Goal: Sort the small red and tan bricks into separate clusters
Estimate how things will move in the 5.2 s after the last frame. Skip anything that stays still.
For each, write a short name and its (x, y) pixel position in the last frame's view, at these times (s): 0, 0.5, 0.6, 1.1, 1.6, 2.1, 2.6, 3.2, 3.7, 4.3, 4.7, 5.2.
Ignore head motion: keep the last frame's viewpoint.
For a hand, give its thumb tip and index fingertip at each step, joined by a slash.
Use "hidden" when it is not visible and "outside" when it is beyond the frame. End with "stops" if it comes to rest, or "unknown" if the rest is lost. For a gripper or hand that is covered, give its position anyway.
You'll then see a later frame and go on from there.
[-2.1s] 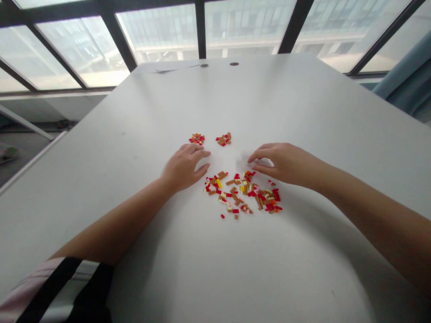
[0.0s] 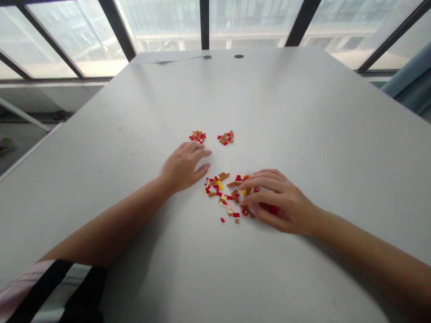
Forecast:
right hand: (254, 204)/(243, 206) (271, 204)/(255, 209) (275, 195)/(261, 202) (277, 195)/(266, 196) (282, 189)/(276, 192) (276, 198)/(275, 204) (267, 197)/(262, 204) (268, 197)/(264, 203) (273, 201)/(270, 210) (268, 210)/(271, 216) (267, 214)/(270, 222) (265, 209)/(267, 215)

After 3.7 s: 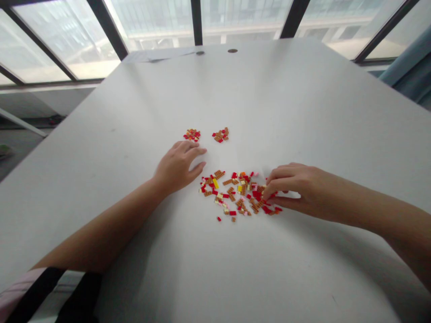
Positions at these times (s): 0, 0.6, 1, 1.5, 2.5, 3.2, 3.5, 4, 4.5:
right hand: (269, 197)/(266, 206) (264, 206)/(268, 212) (263, 210)/(266, 218) (260, 206)/(263, 211) (266, 173)/(252, 171) (260, 188)/(243, 178) (254, 197)/(234, 189) (246, 229)/(226, 210) (236, 211)/(230, 211)

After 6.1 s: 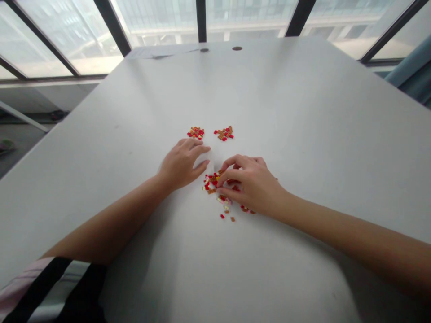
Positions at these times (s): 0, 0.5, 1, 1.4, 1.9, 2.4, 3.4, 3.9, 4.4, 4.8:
small red brick: hidden hidden (233, 190) (195, 180) (150, 168) (146, 167) hidden hidden hidden hidden
small red brick: hidden hidden (237, 195) (236, 194) (238, 197) (240, 198) (240, 191) (240, 153) (232, 135) (232, 135)
left hand: (207, 160)/(209, 149) (209, 158)/(212, 159) (228, 189)/(228, 186) (227, 184)/(229, 183) (213, 166)/(214, 165) (140, 169)/(143, 164) (211, 133)/(213, 138) (211, 138)/(218, 133) (199, 153)/(202, 151) (206, 187)/(211, 176)
right hand: (218, 189)/(219, 188) (230, 188)/(229, 189) (242, 195)/(241, 196) (243, 193)/(240, 194) (243, 198)/(240, 197) (244, 197)/(242, 199) (246, 190)/(243, 192) (243, 154)/(243, 155) (244, 141)/(239, 141) (255, 186)/(242, 180)

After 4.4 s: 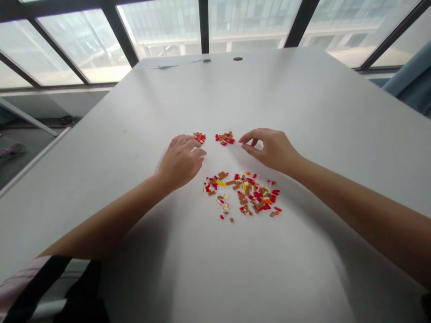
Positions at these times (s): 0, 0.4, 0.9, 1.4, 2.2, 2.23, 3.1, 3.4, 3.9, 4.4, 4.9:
small cream brick: hidden hidden hidden hidden hidden hidden (228, 190) (228, 190) (228, 190) (237, 183) (235, 141)
left hand: (202, 156)/(206, 155) (209, 187)/(214, 177) (213, 187)/(214, 178) (215, 192)/(216, 172) (215, 196)/(223, 170) (215, 196)/(222, 170) (220, 198)/(223, 194) (221, 201)/(224, 194) (218, 192)/(219, 189) (213, 179)/(213, 182) (211, 177)/(215, 177)
right hand: (244, 146)/(239, 145) (252, 186)/(241, 180) (250, 183)/(238, 180) (250, 183)/(240, 181) (253, 177)/(243, 178) (253, 178)/(242, 178) (253, 179)/(244, 180) (253, 179)/(245, 180) (238, 187)/(229, 186) (240, 179)/(240, 180) (236, 142)/(234, 142)

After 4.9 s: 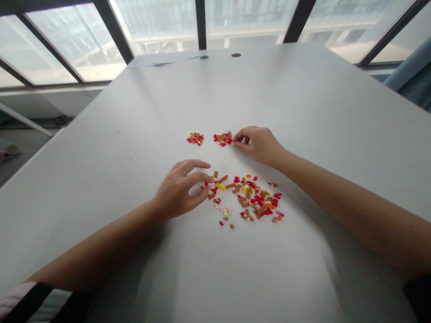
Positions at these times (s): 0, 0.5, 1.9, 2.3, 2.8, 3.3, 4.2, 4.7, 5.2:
small yellow brick: (244, 190) (244, 190) (244, 190) (244, 190) (244, 190) (244, 190) (244, 190) (232, 188) (232, 189)
left hand: (207, 184)/(212, 183) (205, 185)/(210, 184) (220, 225)/(221, 182) (220, 231)/(226, 181) (217, 237)/(228, 192) (216, 241)/(230, 195) (217, 239)/(229, 191) stops
right hand: (234, 144)/(231, 144) (234, 145)/(230, 146) (258, 185)/(249, 185) (258, 185)/(249, 184) (259, 184)/(250, 184) (259, 186)/(250, 185) (264, 205)/(245, 207) (259, 194)/(239, 190) (256, 190)/(240, 187)

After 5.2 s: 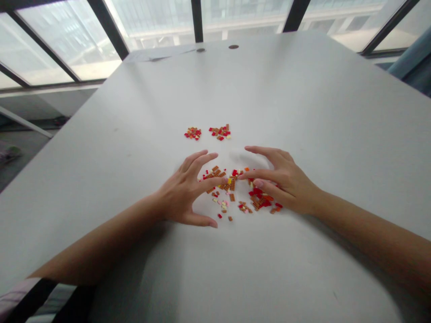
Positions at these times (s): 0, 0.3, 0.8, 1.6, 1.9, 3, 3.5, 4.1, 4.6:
small yellow brick: (230, 180) (234, 182) (241, 185) (251, 153) (232, 142) (229, 134) stops
long yellow brick: hidden (216, 182) (218, 184) (218, 184) (218, 184) (218, 184) (212, 176) stops
left hand: (216, 230)/(227, 181) (217, 220)/(223, 175) (216, 205)/(218, 181) (215, 206)/(215, 182) (213, 208)/(214, 183) (217, 208)/(219, 179) (220, 212)/(225, 185) (218, 212)/(226, 178) (217, 213)/(223, 179)
right hand: (254, 180)/(239, 178) (245, 184)/(229, 181) (250, 182)/(237, 181) (254, 154)/(253, 154) (236, 142)/(232, 143) (250, 168)/(242, 171) (251, 175)/(246, 176) (260, 176)/(257, 195) (261, 172)/(256, 177)

